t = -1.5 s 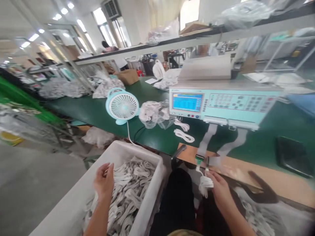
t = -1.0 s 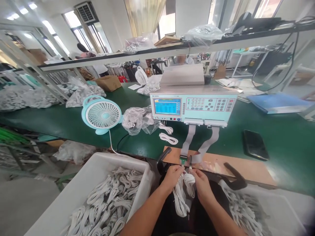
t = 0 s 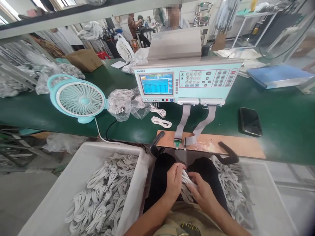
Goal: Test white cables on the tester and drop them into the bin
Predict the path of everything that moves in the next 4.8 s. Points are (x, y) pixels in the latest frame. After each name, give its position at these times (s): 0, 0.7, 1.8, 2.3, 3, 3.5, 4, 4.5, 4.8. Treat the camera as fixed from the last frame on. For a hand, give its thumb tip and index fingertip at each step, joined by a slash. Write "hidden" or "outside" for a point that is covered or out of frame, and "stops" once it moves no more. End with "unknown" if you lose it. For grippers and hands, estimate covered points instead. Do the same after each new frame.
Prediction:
coiled white cable: (188, 180) (184, 179) (183, 179) (181, 164) (183, 165) (181, 163) (181, 161) (189, 172) hidden
coiled white cable: (186, 194) (173, 201) (169, 191) (175, 181) (172, 177) (172, 174) (173, 172) (183, 187) (188, 193)
left hand: (181, 165)/(185, 170) (187, 176)/(186, 174) (186, 168)/(182, 172) (180, 155)/(179, 162) (178, 152)/(175, 161) unknown
right hand: (189, 183)/(189, 177) (190, 178)/(186, 176) (187, 170)/(186, 173) (183, 154)/(183, 158) (182, 152)/(185, 159) (182, 152)/(182, 157) (183, 152)/(182, 155) (192, 161)/(196, 168) (222, 186)/(219, 181)

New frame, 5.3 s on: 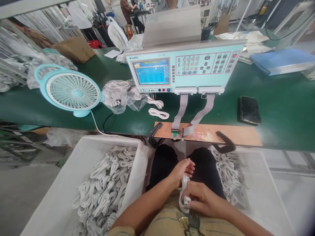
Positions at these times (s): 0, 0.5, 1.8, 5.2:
coiled white cable: (185, 195) (189, 206) (183, 155) (182, 153)
left hand: (189, 158)/(193, 165) (185, 193)/(192, 195) (179, 145)/(179, 147) (176, 140)/(177, 144)
right hand: (187, 203)/(185, 202) (186, 198)/(186, 197) (183, 144)/(181, 148) (180, 142)/(180, 145)

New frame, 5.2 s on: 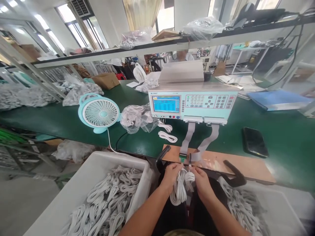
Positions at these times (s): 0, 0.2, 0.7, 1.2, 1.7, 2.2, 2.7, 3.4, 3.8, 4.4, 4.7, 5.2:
coiled white cable: (190, 180) (195, 193) hidden hidden hidden hidden hidden hidden hidden hidden hidden hidden
coiled white cable: (182, 189) (186, 199) (199, 198) (189, 202) (193, 187) (191, 183) (190, 182) (187, 177) (188, 175) hidden hidden hidden
coiled white cable: (175, 193) (179, 203) (194, 213) (183, 217) (185, 204) (175, 196) (176, 191) hidden hidden (186, 204) (197, 198) (195, 197)
left hand: (185, 165)/(184, 169) (185, 174)/(186, 176) (205, 203)/(204, 194) (189, 186)/(189, 193) (188, 178)/(188, 178) (182, 171)/(183, 173) (183, 167)/(182, 177) (185, 163)/(181, 173) (185, 163)/(180, 173) (183, 173)/(188, 182) (194, 180)/(198, 185) (190, 181)/(190, 184)
right hand: (188, 167)/(188, 172) (195, 176)/(199, 185) (205, 203)/(203, 199) (198, 205)/(192, 203) (193, 175)/(194, 181) (189, 168)/(190, 175) (189, 167)/(189, 172) (188, 168)/(188, 171) unknown

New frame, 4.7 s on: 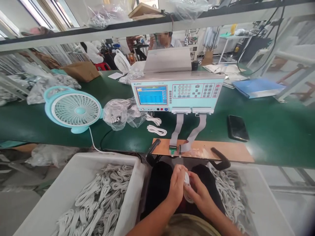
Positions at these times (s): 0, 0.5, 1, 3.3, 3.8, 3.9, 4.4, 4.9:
coiled white cable: (187, 187) (185, 186) (179, 188) hidden hidden hidden (179, 174) (180, 174)
coiled white cable: hidden hidden hidden hidden hidden hidden (124, 196) (173, 178)
coiled white cable: hidden hidden hidden hidden hidden hidden (114, 203) (167, 191)
left hand: (183, 170)/(188, 174) (179, 172)/(180, 174) (178, 168)/(178, 173) (116, 203)/(119, 197) unknown
right hand: (185, 187)/(183, 174) (187, 191)/(186, 182) (179, 178)/(178, 182) unknown

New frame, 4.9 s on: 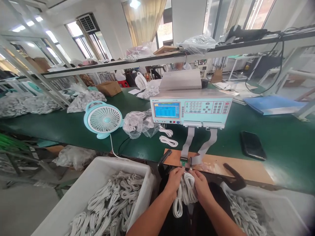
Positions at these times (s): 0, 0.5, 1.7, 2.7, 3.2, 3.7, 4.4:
coiled white cable: (184, 190) (191, 202) (191, 190) (191, 184) (189, 184) (188, 185) (188, 180)
coiled white cable: (178, 203) (181, 218) (179, 207) (173, 198) (181, 197) (179, 196) hidden
left hand: (186, 168)/(186, 174) (187, 187)/(187, 184) (189, 181)/(191, 183) (186, 173)/(187, 181) (184, 170)/(185, 177) (184, 167)/(185, 176) (186, 167)/(184, 176)
right hand: (188, 171)/(189, 176) (229, 201)/(231, 200) (190, 175)/(190, 180) (189, 169)/(189, 175) (189, 170)/(188, 173) (189, 171)/(188, 172) unknown

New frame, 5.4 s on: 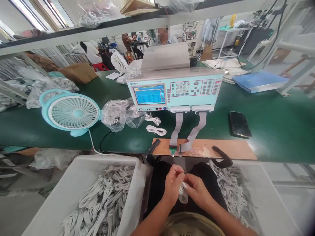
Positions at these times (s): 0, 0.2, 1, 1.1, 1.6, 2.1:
coiled white cable: (183, 192) (182, 183) (179, 172) stops
left hand: (184, 176)/(183, 177) (186, 183)/(185, 179) (175, 162)/(177, 167) (174, 161)/(175, 168) (173, 159)/(173, 167) (173, 159)/(172, 168)
right hand: (183, 182)/(184, 186) (185, 176)/(186, 179) (178, 160)/(181, 165) stops

